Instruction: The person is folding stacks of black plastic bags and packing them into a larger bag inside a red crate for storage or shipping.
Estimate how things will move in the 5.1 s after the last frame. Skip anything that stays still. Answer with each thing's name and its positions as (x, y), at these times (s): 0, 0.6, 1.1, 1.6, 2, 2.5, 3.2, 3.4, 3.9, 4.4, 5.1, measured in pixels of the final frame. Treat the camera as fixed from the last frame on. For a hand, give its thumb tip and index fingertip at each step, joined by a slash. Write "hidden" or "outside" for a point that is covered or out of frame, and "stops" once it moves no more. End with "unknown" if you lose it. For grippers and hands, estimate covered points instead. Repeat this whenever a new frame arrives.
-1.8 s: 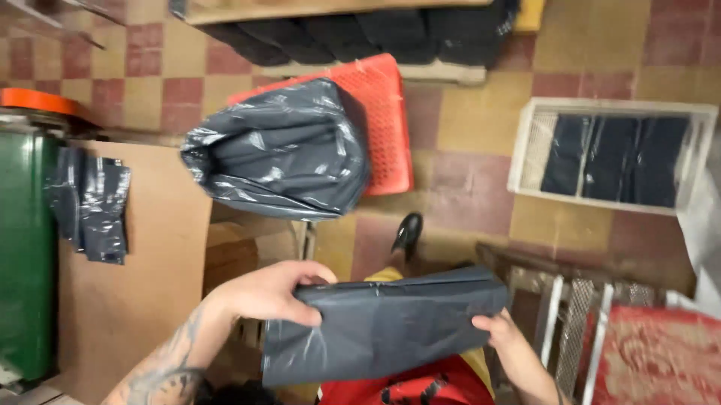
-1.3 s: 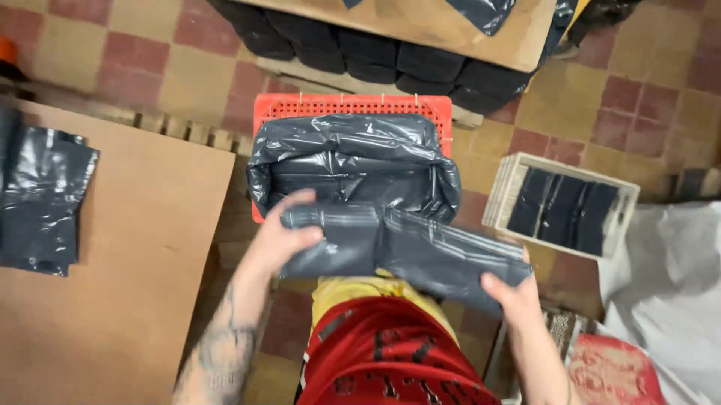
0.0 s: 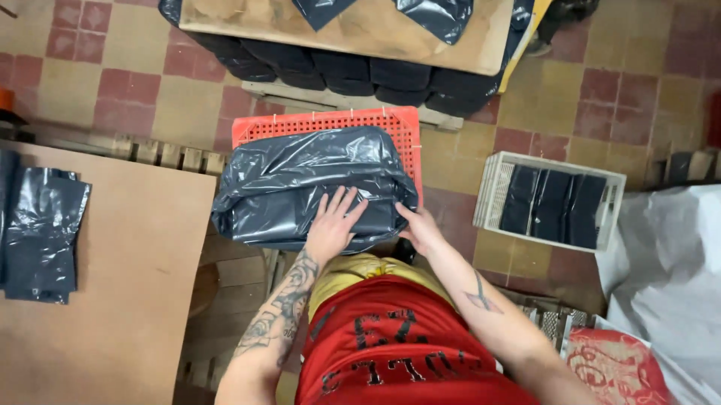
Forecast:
large black plastic bag: (315, 183) (333, 191) (381, 187) (356, 196) (350, 200) (336, 206) (304, 200) (295, 192) (279, 185) stops
folded stack of black bags: (321, 216) (326, 212) (329, 195) (323, 200) (297, 194) (283, 191) (293, 193) (297, 190) hidden hidden hidden
folded stack of black bags: (552, 206) (552, 206) (552, 206) (552, 206) (552, 206) (552, 206) (552, 206) (552, 206) (552, 206) (552, 206) (545, 228)
left hand: (353, 233)/(365, 202) (314, 216)/(311, 209) (252, 212)/(253, 219) (202, 186)/(219, 197) (189, 173)/(206, 198) (175, 181)/(176, 217) (371, 205)/(374, 153) (366, 192)/(374, 157) (339, 199)/(345, 197) (525, 255)/(519, 259) (541, 232)/(530, 230)
right hand: (393, 200)/(397, 203) (402, 214)/(416, 192) (257, 232)/(251, 216) (276, 240)/(255, 212) (236, 212)/(242, 174) (394, 162)/(399, 165) (375, 150)/(374, 142) (387, 151)/(399, 150) (463, 344)/(463, 351) (576, 307)/(577, 314) (564, 294)/(557, 301)

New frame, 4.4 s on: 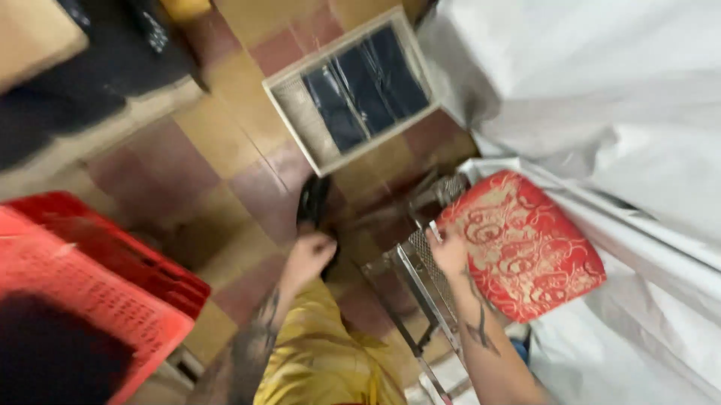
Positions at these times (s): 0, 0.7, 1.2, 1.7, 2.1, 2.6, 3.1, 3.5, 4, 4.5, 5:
large black plastic bag: (59, 354) (59, 354) (59, 354) (59, 354) (59, 354) (59, 354) (59, 354) (59, 354) (59, 401) outside outside
folded stack of black bags: (366, 88) (379, 118) (383, 118) (360, 94) (389, 245) outside outside outside outside outside outside
left hand: (334, 245)/(333, 252) (380, 127)/(371, 129) (384, 113)/(365, 113) (369, 116)/(369, 122) (388, 296)/(367, 274) outside outside outside outside outside outside
right hand: (429, 229)/(436, 232) (420, 206)/(420, 215) (419, 204)/(421, 217) (427, 220)/(432, 229) (429, 211)/(401, 221) outside/(371, 368) outside outside outside outside outside

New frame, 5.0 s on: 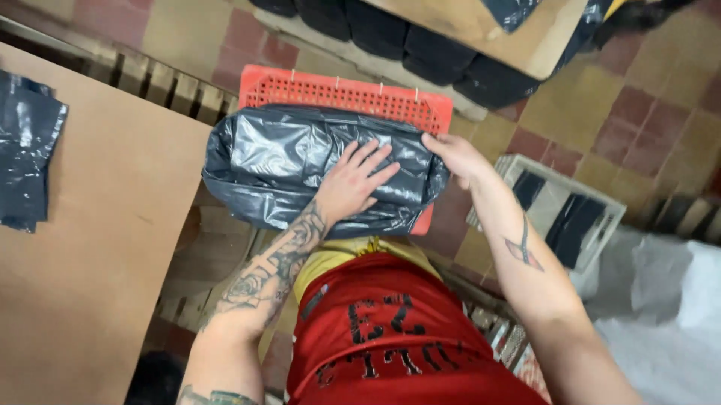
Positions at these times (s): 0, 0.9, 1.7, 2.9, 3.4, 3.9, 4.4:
large black plastic bag: (324, 174) (321, 177) (327, 171) (296, 173) (318, 180) (319, 181) (326, 190)
folded stack of black bags: (327, 155) (324, 164) (314, 156) (320, 159) (320, 166) (325, 168) (326, 180)
left hand: (371, 201)/(399, 166) (373, 193)/(385, 163) (232, 110)/(232, 130) (188, 130)/(187, 154) (355, 183)/(372, 174) (383, 190)/(398, 163) (326, 245)/(326, 217)
right hand: (416, 134)/(417, 141) (426, 177)/(447, 143) (252, 168)/(251, 130) (260, 171)/(269, 139) (423, 186)/(470, 159) (425, 178)/(424, 167) (440, 184)/(452, 191)

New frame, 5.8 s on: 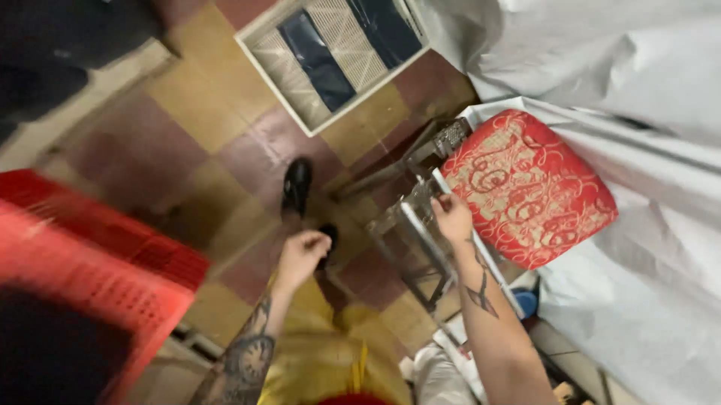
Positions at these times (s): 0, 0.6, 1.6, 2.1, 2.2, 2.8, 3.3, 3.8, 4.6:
large black plastic bag: (56, 349) (56, 349) (56, 349) (56, 349) (56, 349) (56, 349) (56, 349) (61, 369) (55, 393)
folded stack of black bags: (385, 25) hidden (390, 48) (355, 138) (363, 177) outside outside outside outside
left hand: (328, 242)/(328, 241) (409, 71)/(397, 75) (389, 47)/(386, 52) (386, 159)/(364, 160) (395, 218)/(363, 211) outside outside outside outside
right hand: (432, 201)/(440, 201) (430, 167)/(433, 168) (430, 156)/(432, 169) (424, 167)/(425, 161) (408, 154)/(394, 169) (382, 356)/(351, 311) outside outside outside

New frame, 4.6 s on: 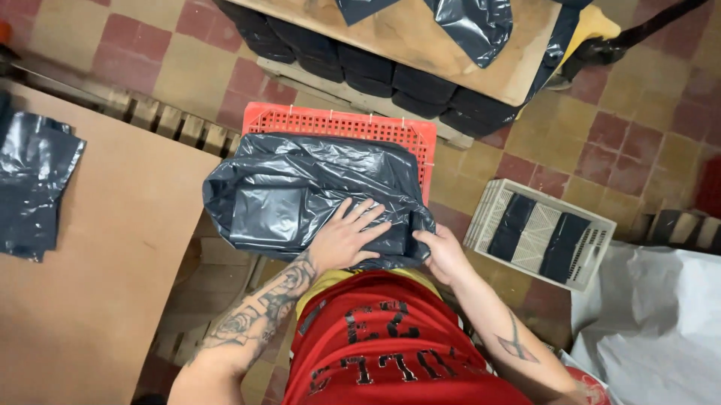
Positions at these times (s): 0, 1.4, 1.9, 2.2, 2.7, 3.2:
large black plastic bag: (319, 197) (342, 201) (328, 198) (324, 207) (270, 189) (253, 194)
folded stack of black bags: (319, 220) (328, 204) (332, 199) (315, 202) stops
left hand: (380, 255)/(390, 224) (202, 205)/(219, 207) (164, 203)/(167, 212) (168, 192)/(159, 155) (137, 155)/(122, 154) (50, 163)/(38, 167)
right hand: (409, 229)/(408, 227) (240, 227)/(235, 189) (258, 220)/(255, 191) (398, 206)/(447, 184) (406, 185)/(409, 177) (440, 209)/(446, 208)

